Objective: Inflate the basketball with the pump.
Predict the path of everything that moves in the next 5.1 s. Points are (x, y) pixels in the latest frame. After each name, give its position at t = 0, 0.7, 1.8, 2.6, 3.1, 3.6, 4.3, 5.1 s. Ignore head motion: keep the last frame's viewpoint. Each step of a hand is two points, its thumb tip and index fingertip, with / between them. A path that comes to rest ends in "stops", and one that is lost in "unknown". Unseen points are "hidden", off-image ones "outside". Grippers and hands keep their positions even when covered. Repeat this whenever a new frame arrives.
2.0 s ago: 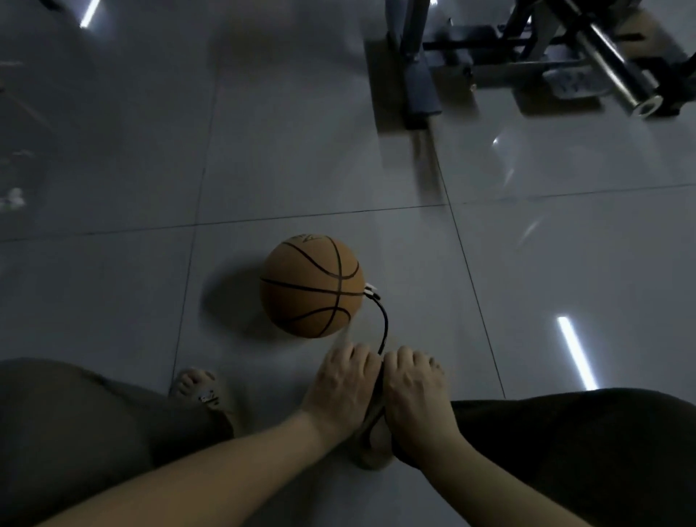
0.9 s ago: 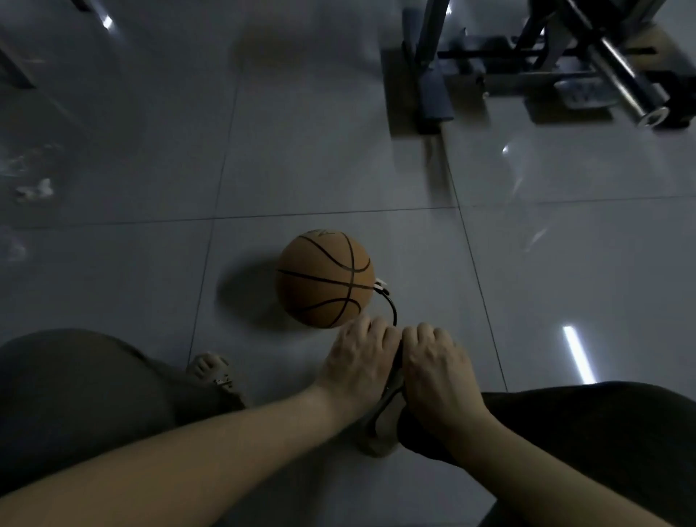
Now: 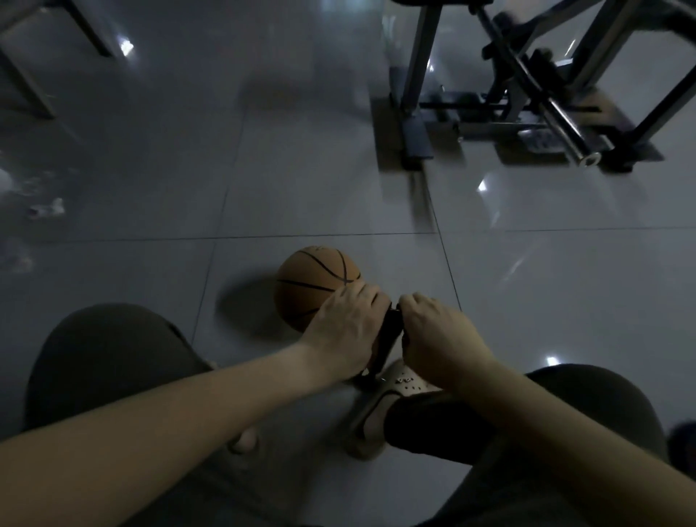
black hand pump with hose: (387, 331) (380, 374) (383, 370) (383, 370) (386, 360) (384, 343) (380, 370) (379, 370)
left hand: (376, 322)/(379, 312) (374, 357)/(371, 350) (327, 296)/(299, 257) (323, 290)/(292, 255) (338, 284)/(340, 274) (366, 332)/(369, 325) (370, 354)/(371, 347) (369, 350)/(370, 346)
right hand: (400, 328)/(400, 318) (385, 361)/(387, 358) (330, 291)/(349, 269) (329, 289)/(345, 270) (351, 299)/(364, 293) (399, 340)/(399, 335) (387, 358)/(386, 355) (388, 358)/(386, 359)

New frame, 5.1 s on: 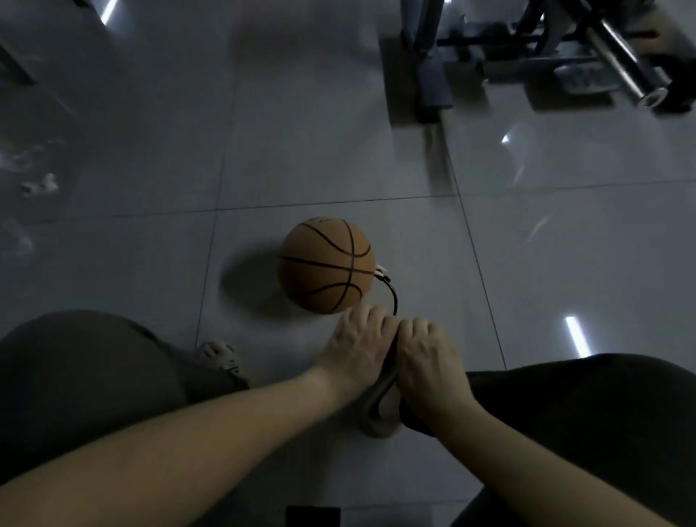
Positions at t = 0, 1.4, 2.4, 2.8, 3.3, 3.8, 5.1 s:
black hand pump with hose: (394, 353) (396, 341) (394, 353) (407, 298) (395, 350) (398, 319) (403, 292)
left hand: (382, 339)/(384, 333) (388, 333)/(387, 325) (385, 341)/(384, 337) (394, 280)/(392, 278) (384, 340)/(385, 335) (385, 302)/(394, 293) (388, 273)/(393, 266)
right hand: (405, 349)/(402, 347) (402, 334)/(403, 329) (404, 353)/(404, 346) (416, 283)/(426, 282) (402, 354)/(403, 344) (409, 314)/(414, 304) (412, 277)/(423, 273)

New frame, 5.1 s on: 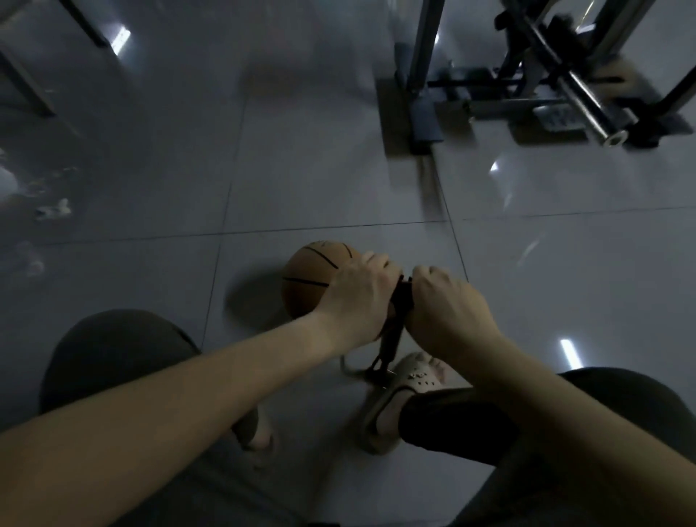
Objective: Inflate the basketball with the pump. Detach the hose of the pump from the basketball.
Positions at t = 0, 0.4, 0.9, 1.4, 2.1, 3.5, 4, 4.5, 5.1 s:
orange basketball: (316, 277) (316, 277) (316, 277) (316, 277) (329, 280) (300, 340) (297, 344) (293, 347) (289, 348)
black hand pump with hose: (398, 310) (398, 341) (393, 354) (382, 358) (393, 346) (372, 346) stops
left hand: (385, 292)/(389, 285) (392, 336)/(388, 336) (387, 354)/(387, 348) (375, 346)/(381, 323) (355, 299)/(351, 261) (335, 319)/(320, 301) (334, 303)/(328, 302) (331, 306)/(327, 304) (328, 315)/(324, 310)
right hand: (406, 296)/(416, 292) (404, 352)/(407, 348) (400, 359)/(401, 361) (394, 347)/(397, 331) (382, 286)/(376, 278) (334, 305)/(338, 302) (332, 304)/(342, 311) (328, 304)/(344, 308) (325, 312)/(339, 323)

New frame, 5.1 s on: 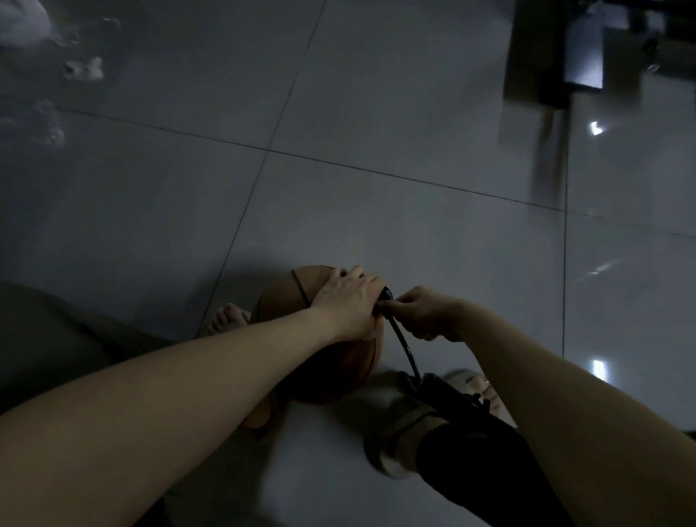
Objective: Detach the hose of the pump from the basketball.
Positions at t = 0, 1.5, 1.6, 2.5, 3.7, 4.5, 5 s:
orange basketball: (318, 337) (292, 340) (289, 338) (293, 342) (313, 307) (327, 282) (330, 325)
black hand pump with hose: (449, 401) (407, 397) (407, 397) (407, 397) (407, 397) (407, 397) (470, 417)
thin metal inflation needle: hidden hidden hidden hidden (303, 254) (397, 263) (397, 266)
left hand: (378, 308)/(375, 299) (319, 270)/(305, 271) (314, 269)/(298, 274) (312, 274)/(297, 284) (294, 248)/(297, 260) (389, 260)/(382, 268) (394, 269)/(392, 274)
right hand: (377, 304)/(390, 322) (315, 311)/(322, 284) (304, 314)/(314, 269) (303, 330)/(319, 273) (312, 303)/(358, 289) (424, 307)/(437, 307) (436, 286)/(449, 263)

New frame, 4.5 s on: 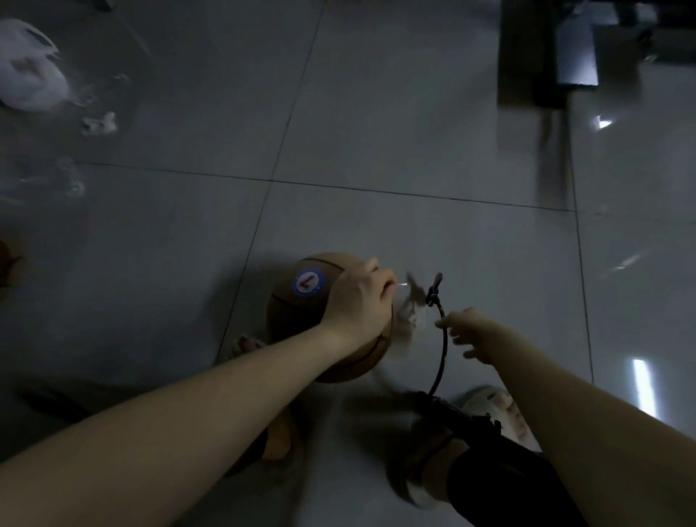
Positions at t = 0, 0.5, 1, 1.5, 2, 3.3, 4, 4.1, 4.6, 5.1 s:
orange basketball: (326, 316) (327, 335) (300, 355) stops
black hand pump with hose: (465, 424) (479, 431) (485, 442) (496, 454) (495, 454) (493, 452) (490, 444) stops
thin metal inflation needle: (401, 285) (401, 289) (428, 348) (467, 321) (477, 338) (475, 348) (475, 346) stops
left hand: (393, 282)/(387, 291) (398, 292)/(396, 297) (425, 340)/(421, 347) (467, 310)/(461, 310) (479, 327)/(474, 323) (468, 349)/(467, 349) (470, 348)/(466, 345) (470, 347)/(466, 344) (471, 347)/(466, 342) (470, 340)/(462, 340)
right hand: (435, 325)/(450, 323) (442, 305)/(455, 279) (489, 363)/(480, 352) (479, 342)/(472, 352) (477, 332)/(475, 354) (475, 337)/(482, 342) (473, 336)/(473, 338) (472, 337)/(473, 338) (473, 339)/(469, 340) (471, 344)/(469, 344)

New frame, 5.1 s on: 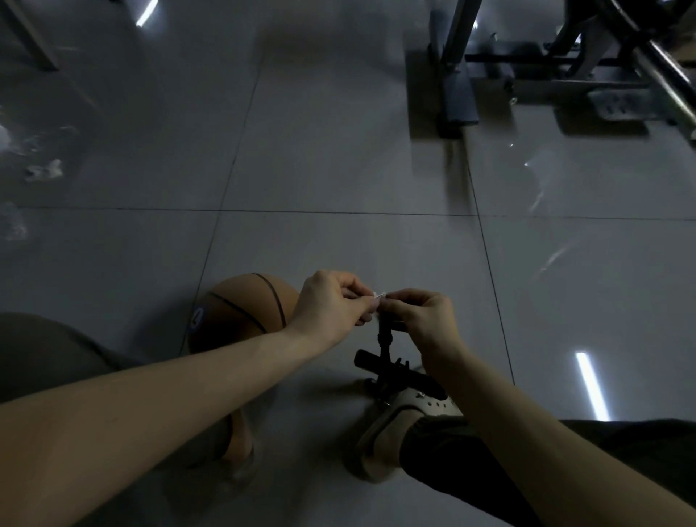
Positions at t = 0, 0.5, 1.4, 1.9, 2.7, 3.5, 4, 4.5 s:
black hand pump with hose: (397, 374) (398, 375) (399, 374) (398, 373) (399, 378) (413, 390) (399, 331) (386, 287)
left hand: (375, 297)/(370, 299) (382, 291)/(372, 292) (388, 295)/(373, 302) (378, 291)/(370, 300) (356, 292)/(354, 289) (405, 377)/(386, 345) (395, 330)/(382, 337) (386, 254)/(373, 245)
right hand: (380, 303)/(379, 304) (380, 306)/(377, 307) (380, 303)/(378, 308) (375, 305)/(373, 308) (352, 352)/(365, 315) (419, 333)/(425, 337) (426, 299)/(423, 310) (430, 238)/(410, 262)

